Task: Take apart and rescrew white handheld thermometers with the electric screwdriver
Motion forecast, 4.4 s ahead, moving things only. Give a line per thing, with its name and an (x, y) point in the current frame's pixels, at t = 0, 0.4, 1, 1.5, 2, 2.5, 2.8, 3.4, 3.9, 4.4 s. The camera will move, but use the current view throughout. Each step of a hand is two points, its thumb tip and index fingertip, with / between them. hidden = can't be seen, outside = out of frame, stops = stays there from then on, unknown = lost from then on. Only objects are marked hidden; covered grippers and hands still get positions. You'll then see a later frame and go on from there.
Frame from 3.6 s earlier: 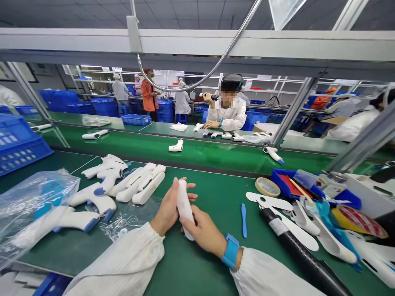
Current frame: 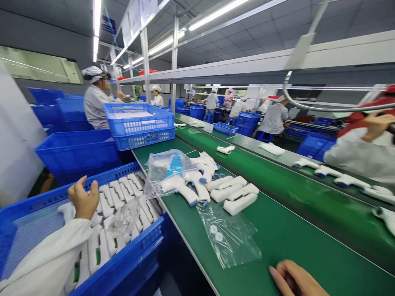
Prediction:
white handheld thermometer body: (240, 203) (239, 203) (302, 258) (327, 272) (323, 273) (317, 274) (313, 273) (321, 285) (322, 281) (319, 287)
small masking tape label: hidden hidden (336, 269) (361, 276) (358, 278) (351, 278) (347, 278) (358, 292) (360, 290) outside
left hand: (97, 179)/(92, 175) (246, 212)/(245, 199) (342, 258)/(333, 257) (357, 253)/(365, 277) (356, 257)/(370, 283) (347, 253)/(361, 279) (345, 254)/(357, 275) (363, 270)/(369, 286) (363, 268)/(363, 281) (367, 273)/(375, 293)

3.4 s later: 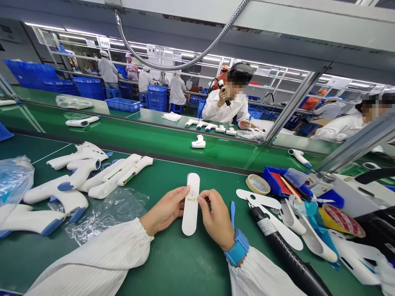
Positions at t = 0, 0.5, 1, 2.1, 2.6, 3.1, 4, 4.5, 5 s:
white handheld thermometer body: (191, 204) (191, 202) (189, 207) (180, 193) hidden hidden (190, 179) (197, 183) (210, 177)
small masking tape label: (193, 200) (192, 198) (192, 202) (162, 244) (379, 294) outside hidden hidden hidden
pair of green batteries: hidden hidden hidden hidden hidden hidden (189, 204) (187, 204) (162, 195)
left hand: (191, 186)/(196, 192) (190, 186)/(194, 192) (192, 187)/(197, 195) (182, 177)/(189, 184) unknown
right hand: (201, 197)/(199, 201) (200, 197)/(198, 199) (200, 202)/(197, 208) (167, 246)/(168, 248) outside outside (196, 181)/(201, 179) (204, 186)/(210, 183) (223, 180)/(224, 182)

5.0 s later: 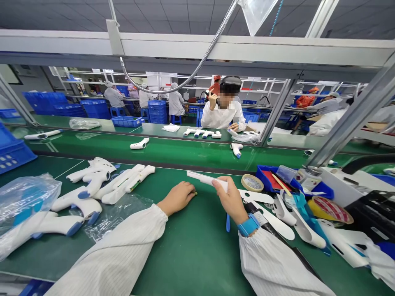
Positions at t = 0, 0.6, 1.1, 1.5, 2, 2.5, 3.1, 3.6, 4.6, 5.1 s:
white handheld thermometer body: (207, 180) (202, 199) (198, 211) (194, 209) (194, 209) (194, 210) (194, 211) (194, 209) (189, 205) (190, 205)
black electric screwdriver: (272, 234) (272, 234) (272, 234) (278, 257) (253, 189) (234, 188) (232, 189) (258, 197) (236, 207) (250, 210)
pair of green batteries: (163, 196) (139, 188) stops
left hand: (194, 195)/(196, 194) (183, 192)/(184, 181) (203, 195)/(209, 209) (195, 194)/(206, 203) (194, 196)/(204, 205) (194, 196)/(202, 208) (194, 196)/(203, 210) (201, 202)/(204, 206) (202, 205)/(198, 202) (203, 204)/(199, 202)
right hand: (214, 179)/(217, 181) (207, 197)/(211, 197) (312, 243)/(284, 231) (268, 248)/(260, 236) (291, 193)/(250, 173) (258, 192)/(230, 174) (249, 196)/(227, 178) (293, 207)/(252, 182) (262, 221)/(228, 196) (288, 228)/(238, 196)

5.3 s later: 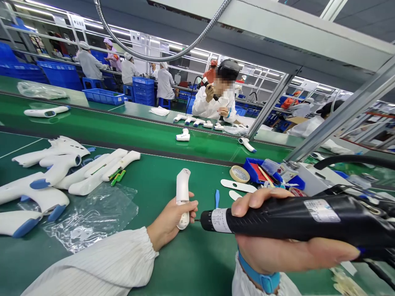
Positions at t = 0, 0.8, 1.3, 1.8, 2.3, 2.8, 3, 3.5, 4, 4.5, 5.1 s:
white handheld thermometer body: (183, 198) (216, 173) (218, 169) (203, 224) (198, 225) (192, 215) (187, 216) (175, 202) (173, 201) (172, 198) (177, 205)
black electric screwdriver: (287, 220) outside (280, 250) (244, 217) stops
blue plastic pry tool: (217, 202) (217, 202) (217, 202) (217, 202) (217, 202) (217, 202) (217, 202) (214, 200) (191, 194) (184, 194) (202, 208)
left hand: (198, 202)/(193, 195) (234, 181)/(225, 174) (231, 172)/(226, 169) (205, 210)/(212, 222) (198, 238)/(203, 227) (191, 224)/(193, 219) (185, 223)/(187, 219) (177, 193)/(172, 191) (176, 190)/(171, 189) (177, 188)/(170, 186) (187, 201)/(180, 193)

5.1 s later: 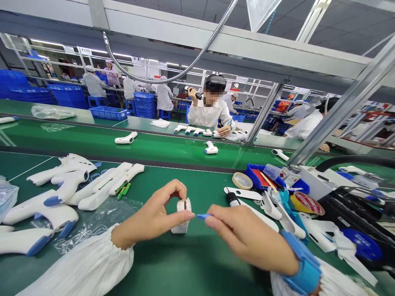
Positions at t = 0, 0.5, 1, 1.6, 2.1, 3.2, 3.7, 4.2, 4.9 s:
white handheld thermometer body: (182, 215) (179, 217) (174, 207) (186, 213) (180, 229) (180, 233) (180, 249) (179, 241) (176, 242)
white thermometer back shell: hidden hidden hidden hidden hidden (176, 207) (184, 221) (180, 221) (176, 222)
blue plastic pry tool: (206, 217) (187, 204) (198, 195) (207, 199) stops
left hand: (191, 211)/(184, 203) (183, 219)/(187, 201) (179, 191)/(178, 185) (184, 221)/(183, 206) (191, 244)/(199, 226) (179, 225)/(181, 213) (181, 220)/(184, 216) (190, 244)/(197, 234) (189, 246)/(202, 234)
right hand: (203, 216)/(210, 226) (189, 202)/(196, 208) (195, 196)/(197, 196) (185, 228)/(183, 230) (180, 267)/(178, 239) (201, 218)/(201, 214) (199, 228)/(199, 206) (198, 231)/(201, 206) (202, 219)/(193, 206)

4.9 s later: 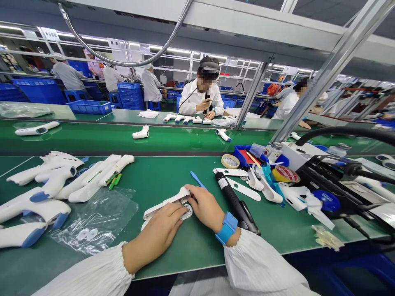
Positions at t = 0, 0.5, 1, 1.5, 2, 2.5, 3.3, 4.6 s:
black electric screwdriver: (236, 204) (237, 208) (231, 193) (219, 167) (207, 170) (199, 171) (211, 178) (205, 179)
left hand: (181, 220)/(192, 210) (179, 220)/(190, 206) (181, 219)/(191, 208) (180, 220)/(188, 214) stops
right hand: (192, 198)/(184, 187) (254, 200)/(229, 197) unknown

